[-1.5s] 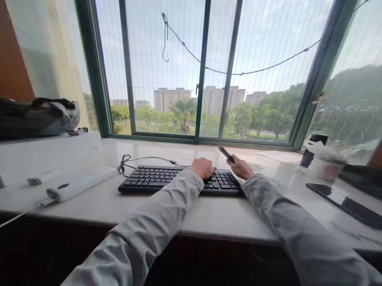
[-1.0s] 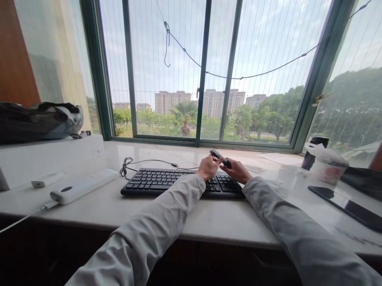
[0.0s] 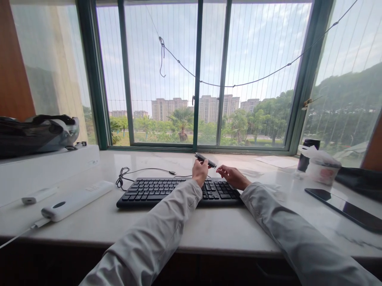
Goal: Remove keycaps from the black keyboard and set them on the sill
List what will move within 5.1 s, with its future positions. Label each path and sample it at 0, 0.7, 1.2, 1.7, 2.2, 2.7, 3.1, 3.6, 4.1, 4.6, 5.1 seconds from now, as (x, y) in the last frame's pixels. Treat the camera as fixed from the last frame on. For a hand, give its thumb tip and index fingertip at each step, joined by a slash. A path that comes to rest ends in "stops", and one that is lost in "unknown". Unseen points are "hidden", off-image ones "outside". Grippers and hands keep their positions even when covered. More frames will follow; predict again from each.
black pen-shaped keycap puller: (206, 160) (205, 162) (206, 163) (206, 163) (207, 163) (207, 163) (207, 161) (212, 161) (223, 162) (239, 160) (240, 164)
left hand: (208, 160)/(206, 160) (212, 162)/(207, 161) (213, 163)/(208, 161) (213, 163)/(207, 161) (213, 163)/(208, 160) (212, 162)/(209, 160) (213, 157)/(209, 154) (219, 160)/(216, 158) (227, 165)/(226, 160) (225, 179)/(225, 176) (224, 182)/(226, 181)
right hand: (218, 172)/(217, 173) (217, 173)/(216, 174) (218, 174)/(216, 174) (218, 174)/(216, 174) (218, 174)/(216, 174) (217, 176)/(215, 174) (215, 177)/(213, 176) (217, 172)/(215, 176) (219, 166)/(215, 164) (232, 155)/(236, 163) (234, 157)/(237, 166)

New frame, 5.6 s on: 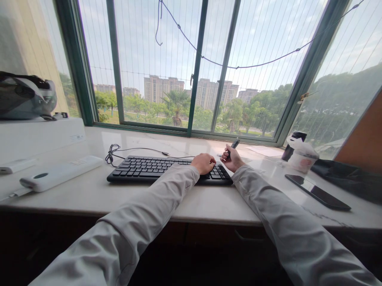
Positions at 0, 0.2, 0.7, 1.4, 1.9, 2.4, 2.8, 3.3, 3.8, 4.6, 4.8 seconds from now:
black pen-shaped keycap puller: (232, 149) (231, 148) (230, 148) (226, 148) (226, 147) (226, 148) (227, 147) (227, 148) (228, 149) (243, 147) (236, 143)
small black keycap: hidden hidden hidden hidden hidden hidden hidden hidden hidden (218, 162) (212, 154)
left hand: (215, 165)/(217, 166) (215, 165)/(217, 165) (215, 165)/(217, 165) (219, 165)/(219, 163) (219, 165)/(218, 163) (216, 165)/(217, 164) (218, 165)/(217, 164) (218, 165)/(217, 163) (219, 165)/(218, 164) (219, 163)/(218, 162) (214, 154)/(214, 154)
right hand: (227, 142)/(228, 150) (225, 142)/(227, 151) (224, 144)/(225, 150) (220, 143)/(222, 149) (220, 143)/(223, 150) (221, 143)/(222, 151) (219, 143)/(225, 153) (218, 147)/(225, 154) (218, 148)/(225, 156) (234, 140)/(239, 151) (227, 141)/(229, 149)

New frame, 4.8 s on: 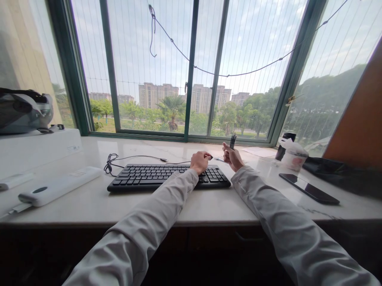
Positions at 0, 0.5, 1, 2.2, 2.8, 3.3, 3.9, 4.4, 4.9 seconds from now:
black pen-shaped keycap puller: (232, 146) (220, 152) (219, 152) (216, 159) (219, 160) (218, 158) (217, 158) (217, 154) (229, 146)
small black keycap: (209, 157) (208, 154) (207, 156) hidden hidden hidden hidden (198, 149) (198, 149)
left hand: (211, 158)/(212, 157) (209, 155)/(210, 153) (212, 157)/(210, 154) (204, 159)/(202, 156) (199, 148)/(197, 147) (199, 147)/(198, 146) (198, 150)/(198, 148) (201, 144)/(200, 143) (212, 162)/(208, 165)
right hand: (223, 144)/(225, 152) (212, 155)/(211, 157) (210, 156)/(211, 159) (217, 159)/(219, 161) (221, 162)/(220, 162) (219, 160)/(218, 161) (219, 160)/(217, 161) (217, 155)/(219, 157) (223, 144)/(225, 151)

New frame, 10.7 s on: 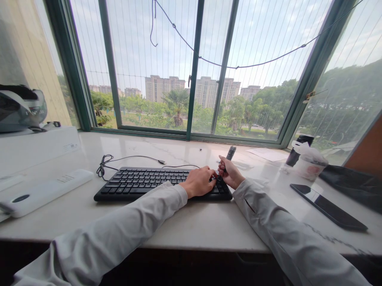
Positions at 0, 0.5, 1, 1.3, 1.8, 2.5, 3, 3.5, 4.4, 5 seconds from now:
black pen-shaped keycap puller: (229, 158) (228, 157) (232, 158) (232, 159) (231, 161) (244, 154) (225, 157) (224, 158) (228, 154) (230, 153)
black keycap: hidden hidden hidden hidden hidden (219, 173) (211, 162) (212, 163) (211, 161) (213, 157)
left hand: (216, 181)/(215, 178) (216, 181)/(215, 178) (224, 181)/(219, 177) (225, 181)/(218, 178) (224, 181)/(218, 180) (219, 171)/(217, 171) (211, 159)/(210, 158) (213, 168)/(212, 161) (213, 168)/(211, 158) (217, 162)/(211, 154)
right hand: (219, 155)/(225, 163) (217, 155)/(225, 166) (219, 159)/(228, 170) (220, 160)/(228, 170) (219, 162)/(227, 171) (233, 149)/(239, 160) (214, 162)/(212, 165) (214, 164)/(214, 168) (217, 158)/(214, 160) (218, 159)/(215, 157)

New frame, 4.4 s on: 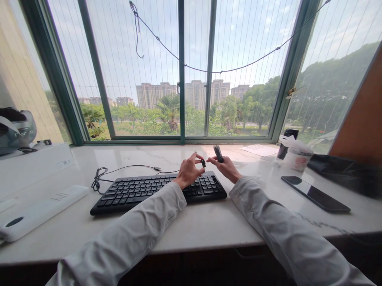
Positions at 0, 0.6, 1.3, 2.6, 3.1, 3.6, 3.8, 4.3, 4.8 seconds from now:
black pen-shaped keycap puller: (219, 155) (220, 154) (215, 158) (215, 162) (221, 160) stops
left hand: (206, 169)/(204, 160) (208, 164)/(203, 156) (207, 166)/(206, 157) (193, 159)/(191, 159) (199, 155)/(196, 154) stops
right hand: (209, 160)/(207, 162) (210, 160)/(208, 159) (207, 162)/(205, 164) (220, 166)/(218, 166) (226, 165)/(225, 164) stops

